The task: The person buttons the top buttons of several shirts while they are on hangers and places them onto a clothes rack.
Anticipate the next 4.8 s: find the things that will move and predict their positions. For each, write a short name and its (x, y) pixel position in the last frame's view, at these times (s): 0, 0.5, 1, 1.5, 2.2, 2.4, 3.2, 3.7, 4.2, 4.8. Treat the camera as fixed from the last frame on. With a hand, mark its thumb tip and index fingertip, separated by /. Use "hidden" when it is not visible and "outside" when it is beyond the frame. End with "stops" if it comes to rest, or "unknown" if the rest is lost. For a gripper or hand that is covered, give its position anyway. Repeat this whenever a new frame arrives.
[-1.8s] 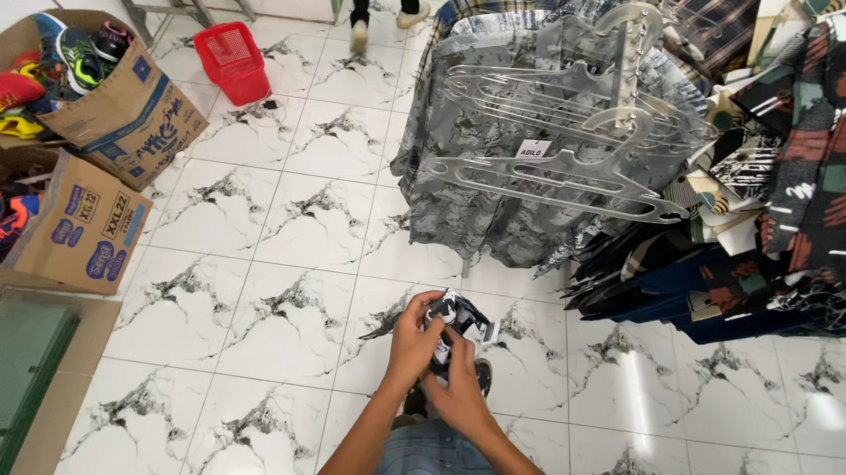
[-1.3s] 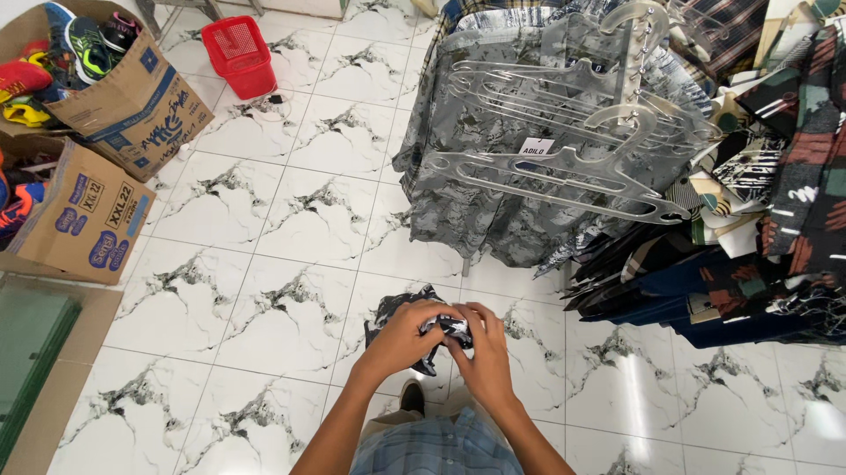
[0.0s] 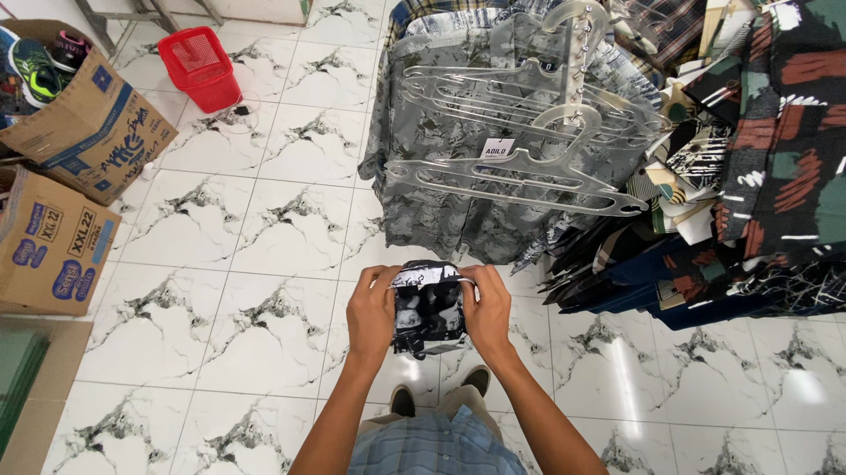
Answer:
black and white patterned shirt: (427, 307) (433, 302) (438, 291) (440, 259) (441, 239) (450, 239) (473, 260) (480, 251) (508, 240) (503, 226)
clear plastic hanger: (521, 175) (521, 175) (521, 175) (523, 197) (563, 199) (564, 195) (553, 198) (538, 209) (541, 192) (528, 169)
left hand: (389, 291)/(400, 270) (408, 259)/(405, 253) (401, 234)/(396, 239) (401, 201)/(397, 190) (554, 177)/(559, 156) (532, 203)/(548, 160) (500, 213)/(490, 190) (474, 209)/(473, 182) (476, 211)/(472, 184) (437, 203)/(443, 146)
right hand: (464, 277)/(460, 274) (475, 261)/(466, 255) (538, 201)/(510, 193) (536, 214)/(516, 218) (536, 220)/(515, 235) (544, 222)/(532, 233) (524, 252)/(552, 220) (620, 244)/(626, 234) (593, 221)/(600, 201) (634, 205)/(631, 194)

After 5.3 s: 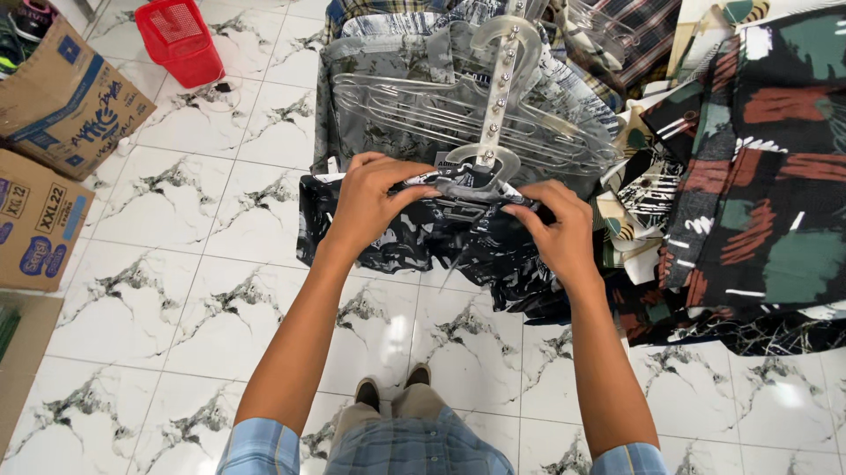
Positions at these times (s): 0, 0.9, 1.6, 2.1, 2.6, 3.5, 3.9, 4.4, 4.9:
black and white patterned shirt: (452, 235) (451, 240) (438, 240) (437, 246) (446, 251) (448, 246) stops
clear plastic hanger: (469, 195) (461, 212) stops
left hand: (435, 193)/(434, 171) (390, 285)/(351, 248) (421, 278)/(412, 269) (428, 275)/(407, 267) (433, 307)/(420, 296) (443, 299)/(427, 286) (438, 296)/(429, 282) (432, 297)/(427, 282) (426, 298)/(427, 287)
right hand: (509, 206)/(514, 194) (433, 344)/(431, 331) (436, 263)/(440, 264) (430, 305)/(432, 299) (438, 307)/(441, 304) (441, 301)/(446, 303) (442, 299)/(444, 298) (449, 296)/(440, 295) (436, 298)/(441, 293)

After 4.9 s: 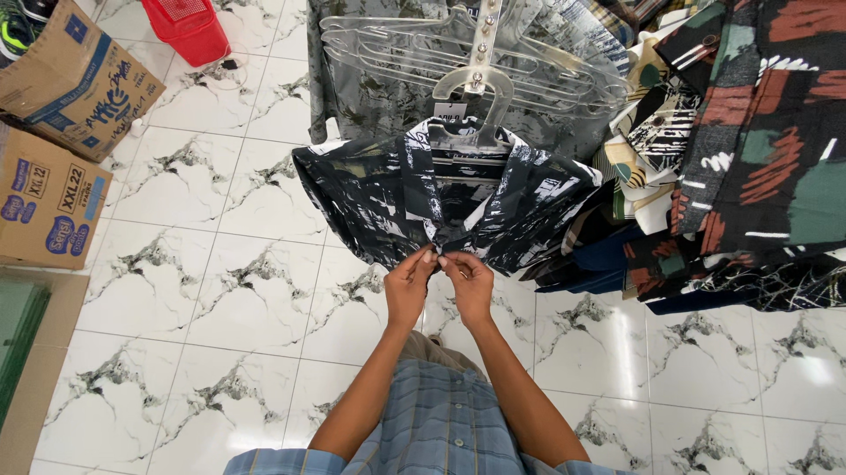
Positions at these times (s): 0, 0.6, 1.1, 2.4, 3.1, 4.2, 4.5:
left hand: (429, 257)/(429, 246) (450, 264)/(436, 248) (434, 251)/(429, 247) (441, 267)/(428, 248) (434, 270)/(424, 242) (445, 236)/(416, 213) (429, 224)/(415, 215)
right hand: (440, 259)/(445, 254) (446, 256)/(447, 255) (437, 259)/(443, 257) (447, 258)/(444, 271) (447, 259)/(444, 262) (460, 250)/(461, 258) (454, 252)/(458, 257)

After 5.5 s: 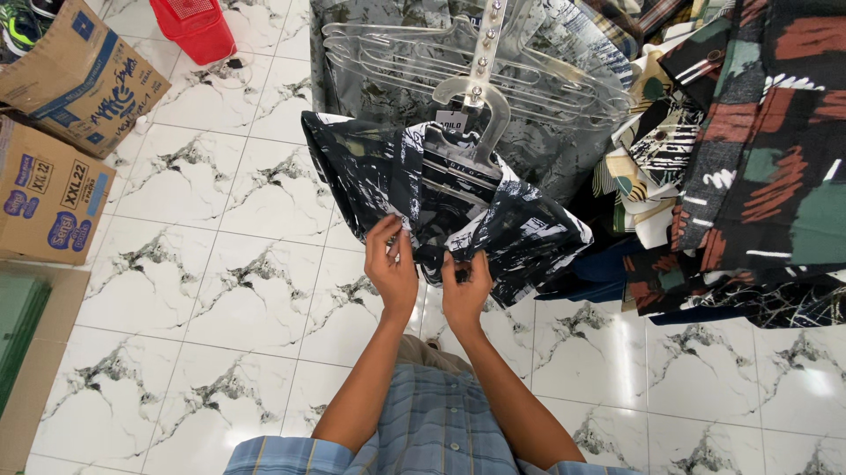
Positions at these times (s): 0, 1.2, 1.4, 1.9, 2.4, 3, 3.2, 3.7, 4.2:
left hand: (402, 231)/(401, 226) (439, 247)/(439, 242) (438, 240)/(441, 236) (438, 241)/(444, 235) (435, 240)/(443, 235) (452, 254)/(449, 242) (453, 252)/(448, 244) (445, 239)/(438, 232) (443, 238)/(413, 217)
right hand: (452, 253)/(455, 253) (452, 253)/(459, 248) (452, 249)/(459, 246) (454, 250)/(461, 245) (457, 254)/(460, 242) (458, 253)/(470, 234) (451, 253)/(469, 229) (447, 251)/(461, 239) (457, 244)/(467, 239)

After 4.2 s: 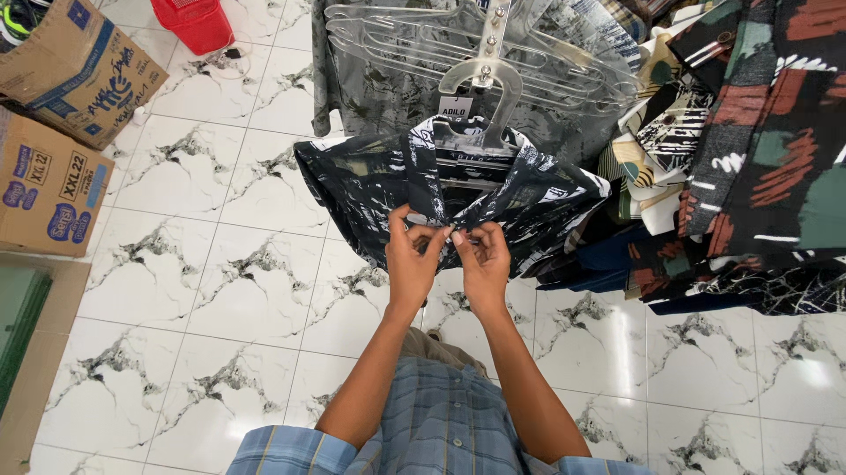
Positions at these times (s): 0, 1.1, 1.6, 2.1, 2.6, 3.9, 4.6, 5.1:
left hand: (445, 229)/(416, 207) (445, 242)/(421, 214) (450, 241)/(428, 216) (446, 240)/(432, 215) (451, 241)/(439, 219) (466, 217)/(429, 188) (441, 221)/(410, 195) (447, 223)/(407, 193)
right hand: (460, 235)/(469, 230) (442, 233)/(473, 224) (456, 228)/(463, 229) (461, 227)/(467, 227) (494, 217)/(500, 214) (475, 223)/(480, 216) (469, 228)/(479, 223) (453, 227)/(460, 216)

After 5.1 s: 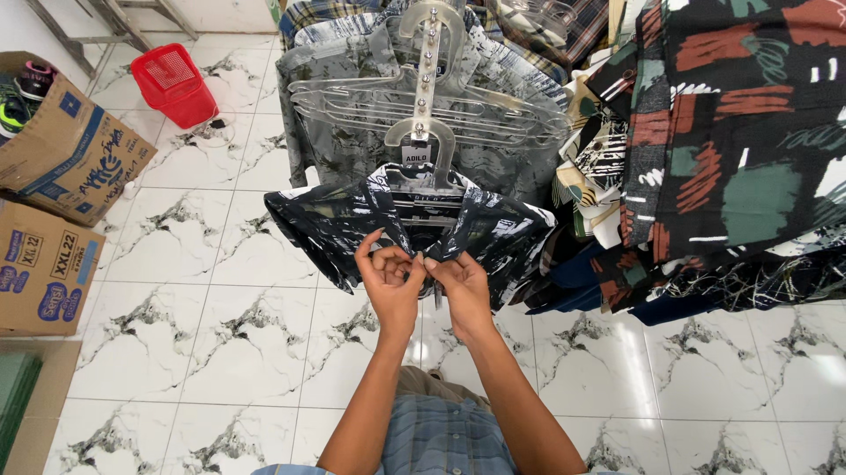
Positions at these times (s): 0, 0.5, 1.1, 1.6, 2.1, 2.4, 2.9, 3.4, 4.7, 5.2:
left hand: (418, 256)/(378, 233) (425, 256)/(394, 223) (427, 257)/(397, 229) (427, 257)/(401, 241) (422, 258)/(395, 244) (420, 261)/(394, 242) (409, 254)/(374, 219) (403, 257)/(363, 209) (413, 261)/(353, 215) (410, 257)/(372, 234)
right hand: (426, 260)/(432, 249) (436, 257)/(445, 240) (440, 265)/(446, 249) (442, 263)/(444, 254) (435, 266)/(451, 250) (428, 266)/(458, 244) (423, 259)/(453, 241) (419, 255)/(449, 239) stops

